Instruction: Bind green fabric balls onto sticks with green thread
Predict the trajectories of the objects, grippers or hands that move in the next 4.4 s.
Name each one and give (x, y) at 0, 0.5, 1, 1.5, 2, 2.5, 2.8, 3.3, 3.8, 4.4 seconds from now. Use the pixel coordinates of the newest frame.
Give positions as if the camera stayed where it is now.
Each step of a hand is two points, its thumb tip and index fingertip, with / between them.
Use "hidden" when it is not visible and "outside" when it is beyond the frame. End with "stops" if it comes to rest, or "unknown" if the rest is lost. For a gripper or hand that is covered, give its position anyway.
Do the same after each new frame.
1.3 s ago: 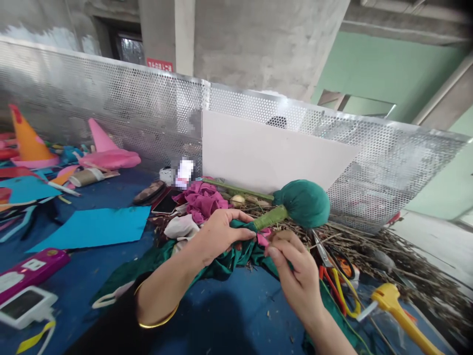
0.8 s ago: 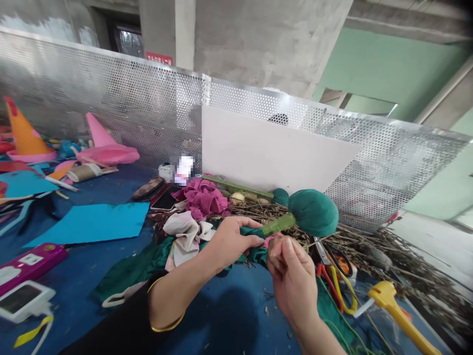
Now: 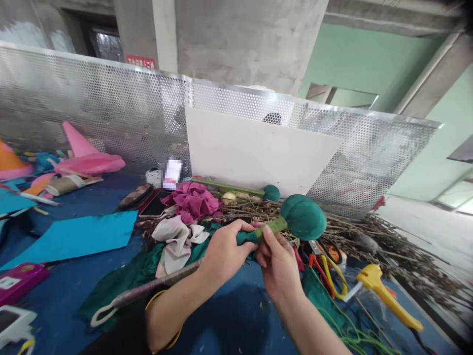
stick with green fabric ball: (275, 226) (278, 225) (270, 228) (270, 228) (269, 229) (272, 227) (275, 225) (281, 223) (272, 218) (274, 235)
green thread: (353, 335) (360, 335) (354, 338) (356, 340) (358, 340) (364, 341) (365, 340) (366, 341) (348, 335) (365, 330)
left hand: (250, 244)/(254, 233) (231, 214)/(237, 212) (256, 242)/(253, 241) (250, 252)/(250, 256) (250, 259)/(253, 257) (257, 244)/(250, 254) (253, 241)/(254, 245) (253, 236)/(253, 240) (249, 232)/(253, 224) (249, 244)/(251, 244)
right hand: (266, 226)/(261, 227) (267, 226)/(261, 227) (260, 231)/(256, 233) (258, 232)/(254, 234) (258, 232)/(253, 233) (260, 230)/(256, 230) (264, 228)/(258, 228) (272, 226)/(269, 229) (273, 239)/(266, 258) (271, 236)/(262, 250)

